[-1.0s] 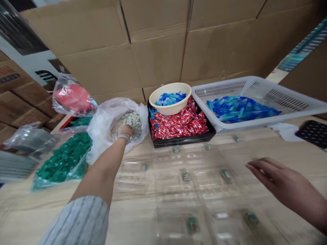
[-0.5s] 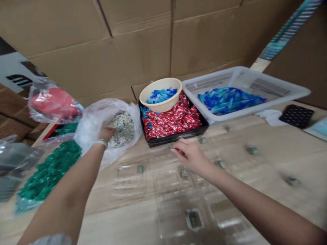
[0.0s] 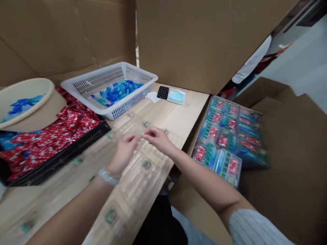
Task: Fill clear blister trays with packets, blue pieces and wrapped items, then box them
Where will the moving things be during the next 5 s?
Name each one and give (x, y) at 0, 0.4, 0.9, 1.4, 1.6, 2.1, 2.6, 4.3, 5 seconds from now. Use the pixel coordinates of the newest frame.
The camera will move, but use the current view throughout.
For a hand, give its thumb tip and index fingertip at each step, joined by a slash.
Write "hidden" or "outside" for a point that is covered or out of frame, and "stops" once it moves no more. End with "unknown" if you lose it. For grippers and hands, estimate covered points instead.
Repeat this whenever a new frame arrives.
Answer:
left hand: (141, 137)/(142, 140) (165, 132)/(167, 133) (164, 133)/(166, 134) (164, 133)/(165, 133) (164, 132)/(164, 129) (165, 130)/(166, 132) (37, 178)/(38, 185) unknown
right hand: (139, 137)/(141, 137) (170, 130)/(169, 132) (168, 131)/(167, 133) (169, 131)/(168, 133) (169, 131)/(169, 133) (169, 130)/(168, 132) (77, 163)/(84, 165) unknown

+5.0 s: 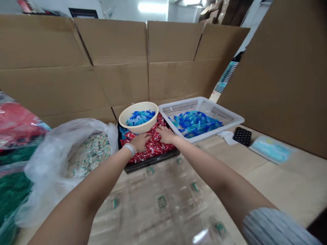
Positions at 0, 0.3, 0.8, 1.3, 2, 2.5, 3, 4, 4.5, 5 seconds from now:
red patterned packet: hidden hidden hidden (86, 212) (96, 210) stops
red patterned packet: hidden hidden (167, 151) (140, 178) stops
red patterned packet: hidden hidden hidden hidden (124, 243) (211, 242) (208, 239) stops
left hand: (147, 150)/(151, 136) (150, 154)/(152, 145) (119, 163)/(121, 159) (82, 217)/(84, 212) outside outside (153, 158)/(153, 153) (174, 166)/(176, 163) (173, 160)/(176, 158) (167, 148)/(164, 147)
right hand: (162, 141)/(155, 131) (161, 148)/(156, 141) (160, 156)/(160, 156) (138, 181)/(138, 182) outside/(138, 240) outside/(217, 244) (178, 150)/(172, 148) (203, 148)/(200, 145) (205, 154)/(198, 149) unknown

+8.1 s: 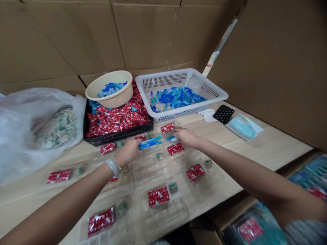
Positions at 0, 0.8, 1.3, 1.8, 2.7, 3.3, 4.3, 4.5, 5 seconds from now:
blue and teal pen: hidden hidden hidden (54, 204) (57, 191) stops
blue and teal pen: hidden hidden hidden hidden hidden (105, 195) (113, 194) stops
blue and teal pen: hidden hidden hidden hidden hidden (69, 199) outside stops
blue and white pen: hidden hidden hidden hidden hidden hidden hidden outside (111, 193)
blue and teal pen: hidden hidden hidden hidden hidden (5, 227) outside outside (66, 227)
left hand: (143, 150)/(144, 150) (90, 160)/(90, 159) (42, 202)/(51, 195) (25, 216)/(45, 199) (4, 212)/(25, 198) (38, 221)/(43, 226) outside (75, 235)/(93, 236) (84, 195)/(90, 193)
right hand: (178, 137)/(173, 138) (148, 158)/(138, 156) (114, 165)/(112, 167) (95, 166)/(98, 169) (42, 192)/(48, 185) (99, 195)/(106, 190) (117, 213)/(115, 206) outside (110, 194)/(96, 190)

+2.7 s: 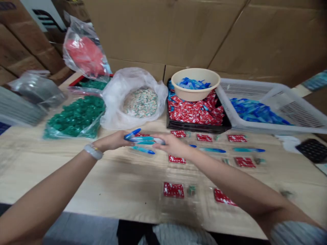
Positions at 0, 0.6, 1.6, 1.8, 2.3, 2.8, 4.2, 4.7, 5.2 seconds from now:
blue and teal pen: hidden (161, 158) (178, 210) stops
blue and white pen: hidden hidden hidden (205, 223) (228, 172) (254, 85) hidden hidden hidden
blue and teal pen: hidden (149, 158) (187, 225) (193, 217) (214, 179) (246, 208) (275, 212) stops
left hand: (133, 147)/(137, 144) (157, 164)/(154, 169) (189, 223)/(184, 212) (188, 188)/(200, 196) (205, 162)/(212, 163) (235, 211)/(235, 202) (248, 157)/(263, 150) unknown
right hand: (155, 145)/(152, 142) (194, 167)/(195, 166) (202, 189)/(196, 182) (200, 227)/(190, 209) (225, 172)/(214, 163) (326, 146)/(291, 148) (255, 147)/(252, 143) (243, 110)/(243, 110) (305, 154)/(291, 152)

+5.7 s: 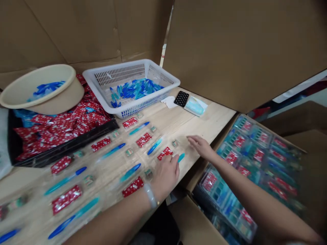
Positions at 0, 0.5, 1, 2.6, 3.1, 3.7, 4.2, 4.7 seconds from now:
blue and teal pen: (179, 159) (181, 160) (167, 171) hidden hidden hidden hidden hidden
left hand: (175, 168)/(178, 158) (185, 171)/(181, 157) (155, 163)/(151, 147) unknown
right hand: (187, 138)/(184, 136) (185, 151)/(183, 144) (170, 158)/(171, 149) unknown

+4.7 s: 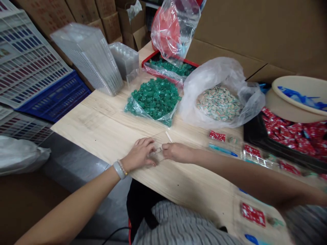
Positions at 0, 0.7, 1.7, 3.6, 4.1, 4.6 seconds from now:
clear plastic blister tray: (158, 151) (159, 148) (92, 118) stops
left hand: (155, 165)/(154, 152) (156, 163)/(156, 153) (185, 174)/(189, 175) unknown
right hand: (164, 158)/(168, 159) (163, 160)/(162, 160) (194, 171)/(187, 162) (130, 53)/(134, 42) (135, 50)/(135, 56) (138, 53)/(137, 58)

